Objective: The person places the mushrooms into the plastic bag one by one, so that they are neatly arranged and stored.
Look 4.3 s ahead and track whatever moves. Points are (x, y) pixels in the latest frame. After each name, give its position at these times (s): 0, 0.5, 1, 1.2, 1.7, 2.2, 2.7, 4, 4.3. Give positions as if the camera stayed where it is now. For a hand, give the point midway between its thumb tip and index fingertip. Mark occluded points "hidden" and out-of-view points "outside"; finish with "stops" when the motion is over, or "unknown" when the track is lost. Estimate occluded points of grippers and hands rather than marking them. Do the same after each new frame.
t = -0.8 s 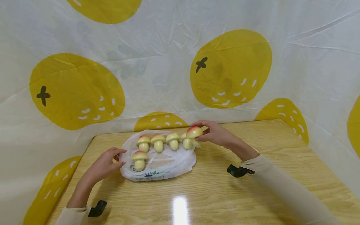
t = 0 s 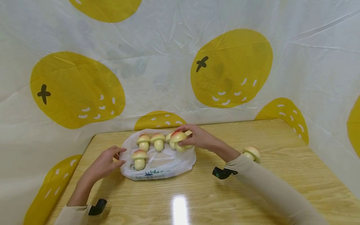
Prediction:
cream toy mushroom with reddish cap: (179, 140) (171, 144) (163, 150) (161, 153) (159, 157) stops
right hand: (180, 139) (172, 143) (165, 148) (163, 151) (159, 155) (160, 154) (160, 154) (181, 144) (188, 142)

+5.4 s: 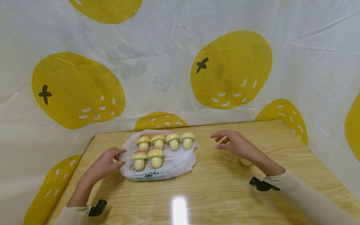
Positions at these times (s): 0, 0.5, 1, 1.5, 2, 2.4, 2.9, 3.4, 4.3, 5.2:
cream toy mushroom with reddish cap: (247, 159) (247, 159) (247, 159) (247, 159) (247, 159) (248, 156) (247, 155) (244, 154) (236, 150) (223, 143)
right hand: (218, 143) (231, 145) (238, 144) (247, 145) (252, 151) (251, 153) (250, 152) (245, 152) (237, 148) (224, 141)

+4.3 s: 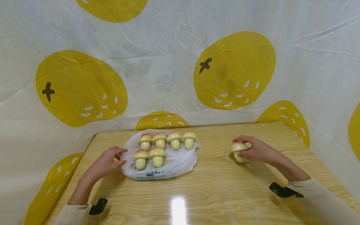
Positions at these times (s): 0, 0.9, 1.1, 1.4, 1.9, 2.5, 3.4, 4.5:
cream toy mushroom with reddish cap: (238, 151) (225, 144) (222, 143) (215, 142) (203, 143) (189, 144) (178, 149) hidden
right hand: (239, 149) (226, 142) (222, 141) (216, 140) (204, 141) (190, 142) (177, 148) unknown

